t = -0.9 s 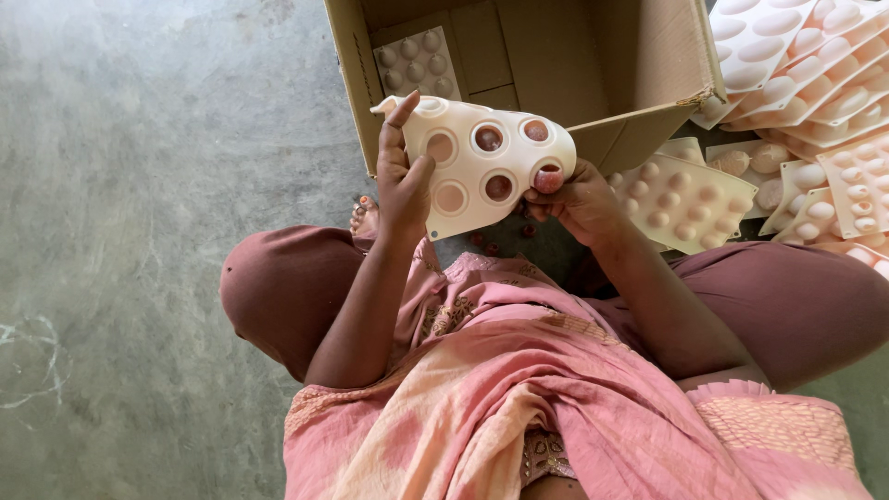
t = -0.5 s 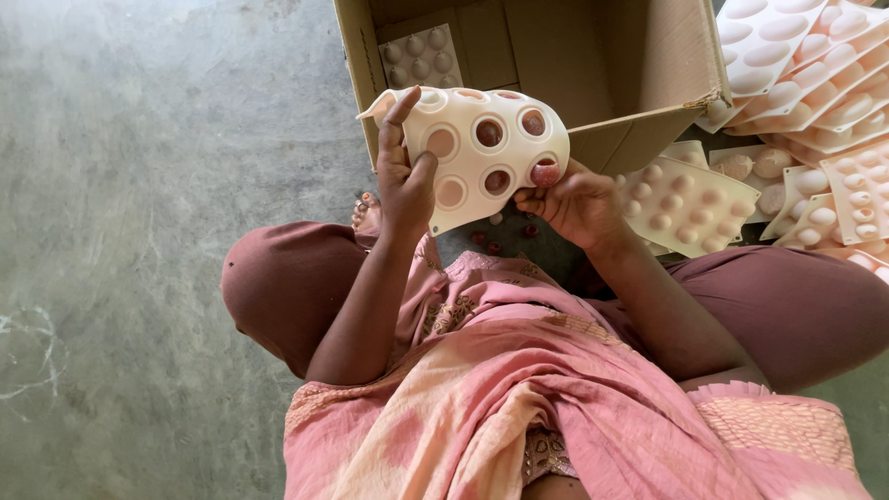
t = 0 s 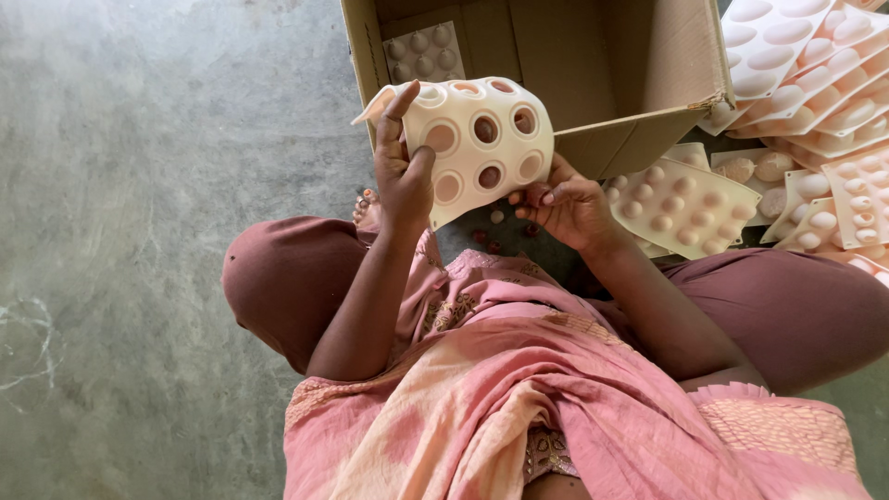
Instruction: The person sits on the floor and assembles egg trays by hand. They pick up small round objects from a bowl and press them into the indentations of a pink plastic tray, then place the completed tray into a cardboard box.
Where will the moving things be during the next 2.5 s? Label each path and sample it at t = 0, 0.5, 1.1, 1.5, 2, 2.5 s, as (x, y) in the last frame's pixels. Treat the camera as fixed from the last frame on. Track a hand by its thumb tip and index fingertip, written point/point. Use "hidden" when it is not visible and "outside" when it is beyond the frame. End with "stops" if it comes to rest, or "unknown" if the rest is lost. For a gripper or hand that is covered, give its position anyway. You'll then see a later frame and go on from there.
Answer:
pale pink silicone mold tray: (469, 144) (471, 143) (485, 154) (485, 156) (483, 156) (477, 150)
small dark red ball: (489, 176) (493, 174) (506, 189) (508, 195) (504, 198) (509, 217)
left hand: (428, 155)/(411, 90) (433, 155)/(421, 93) (438, 157)/(426, 97) (440, 157)/(432, 97) stops
right hand: (553, 197)/(525, 156) (529, 192)/(492, 199) (531, 189)/(517, 203) (548, 184)/(525, 213) (522, 192)/(500, 200) (522, 198)/(503, 199)

